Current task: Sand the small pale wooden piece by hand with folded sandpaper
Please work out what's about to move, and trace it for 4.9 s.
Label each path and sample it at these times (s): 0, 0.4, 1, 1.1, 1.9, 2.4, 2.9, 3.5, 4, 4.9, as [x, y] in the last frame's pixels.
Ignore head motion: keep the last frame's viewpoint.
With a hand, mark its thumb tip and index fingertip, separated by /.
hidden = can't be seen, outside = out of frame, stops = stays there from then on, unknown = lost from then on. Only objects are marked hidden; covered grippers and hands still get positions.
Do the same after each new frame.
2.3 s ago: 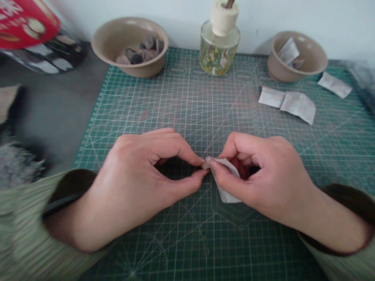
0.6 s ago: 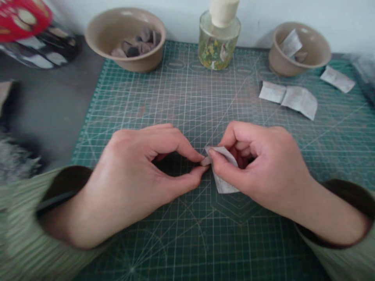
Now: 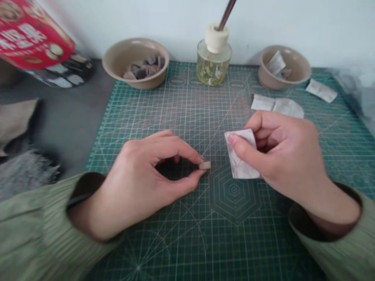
small pale wooden piece: [205, 165] [205, 158] [204, 142] [211, 148] [207, 165] stops
folded grey-white sandpaper: [243, 155] [243, 141] [242, 138] [244, 134] [230, 174] [227, 176] [227, 179] [224, 182] [226, 181] [226, 179]
left hand: [202, 168]/[203, 169] [189, 161]/[205, 165] [204, 140]/[219, 143] [210, 148]/[217, 147] [200, 166]/[205, 170] [203, 166]/[207, 170] [199, 168]/[204, 171] [200, 167]/[202, 173] [199, 165]/[202, 172] [202, 166]/[200, 167]
right hand: [221, 144]/[247, 152] [226, 129]/[249, 135] [227, 128]/[249, 134] [229, 123]/[252, 130] [214, 162]/[230, 171] [214, 163]/[228, 173] [212, 167]/[228, 176] [214, 168]/[228, 178] [211, 169]/[229, 176] [210, 168]/[227, 174]

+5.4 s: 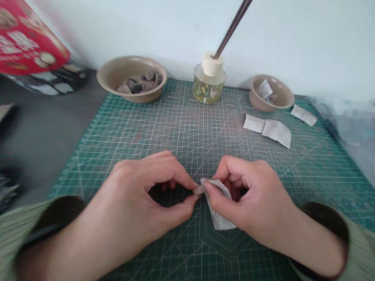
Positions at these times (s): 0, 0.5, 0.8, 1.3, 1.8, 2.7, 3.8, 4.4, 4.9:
folded grey-white sandpaper: [220, 204] [222, 201] [222, 201] [221, 200] [219, 196] [222, 201] [231, 192] [218, 205] [218, 204]
right hand: [204, 188]/[222, 197] [204, 187]/[221, 195] [204, 188]/[222, 194] [205, 188]/[223, 197] [205, 187]/[223, 195] [204, 187]/[223, 196] [207, 181]/[233, 188] [205, 192]/[222, 203] [208, 190]/[223, 202]

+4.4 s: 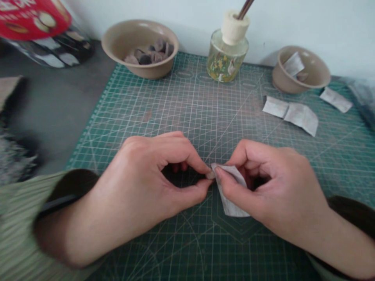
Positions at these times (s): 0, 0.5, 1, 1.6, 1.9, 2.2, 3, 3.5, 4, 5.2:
folded grey-white sandpaper: [233, 190] [232, 189] [232, 189] [242, 184] [233, 187] stops
right hand: [217, 177]/[237, 189] [221, 175]/[238, 188] [218, 173]/[238, 185] [215, 171]/[245, 179] [215, 173]/[234, 182] [215, 170]/[234, 180] [215, 170]/[234, 180] [214, 170]/[233, 180] [219, 173]/[237, 183] [217, 175]/[239, 185]

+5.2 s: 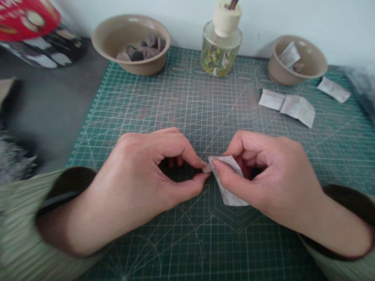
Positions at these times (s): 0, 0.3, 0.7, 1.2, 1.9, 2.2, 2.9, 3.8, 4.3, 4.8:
small pale wooden piece: [207, 168] [208, 168] [208, 169] [208, 168] [206, 169] [209, 167] [208, 167] [208, 165] [210, 161] hidden
folded grey-white sandpaper: [229, 180] [228, 179] [228, 181] [229, 182] [228, 184] [229, 182] [229, 180] [228, 178] [252, 147] [247, 134]
left hand: [200, 170]/[199, 174] [202, 170]/[199, 175] [202, 169]/[199, 175] [204, 168]/[201, 175] [204, 170]/[202, 176] [205, 169]/[202, 175] [205, 170]/[200, 174] [207, 168]/[200, 173] [208, 166]/[210, 163] [211, 149]/[195, 171]
right hand: [213, 169]/[233, 178] [214, 169]/[232, 177] [213, 167]/[231, 176] [215, 169]/[231, 176] [215, 169]/[231, 178] [215, 169]/[232, 178] [215, 167]/[231, 176] [216, 167]/[231, 177] [228, 133]/[257, 141] [234, 124]/[252, 129]

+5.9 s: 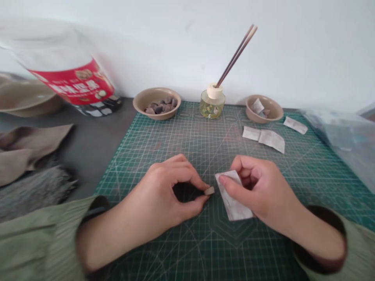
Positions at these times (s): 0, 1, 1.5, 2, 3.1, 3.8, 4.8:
folded grey-white sandpaper: [234, 196] [226, 205] [225, 204] [225, 202] [225, 206] stops
left hand: [204, 192]/[209, 196] [204, 194]/[206, 198] [206, 192]/[208, 196] [202, 193]/[204, 196] [202, 195]/[202, 200] stops
right hand: [206, 189]/[236, 188] [216, 193]/[228, 202] [216, 190]/[229, 200] [215, 190]/[226, 199] stops

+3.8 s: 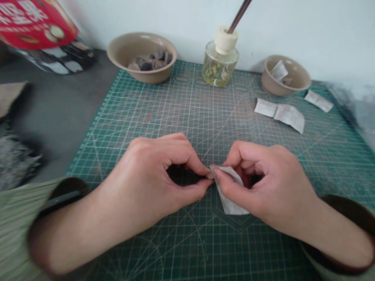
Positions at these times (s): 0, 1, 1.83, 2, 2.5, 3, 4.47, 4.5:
left hand: [205, 175]/[205, 182] [206, 175]/[206, 183] [204, 175]/[201, 185] [205, 175]/[201, 185] [204, 175]/[200, 186] stops

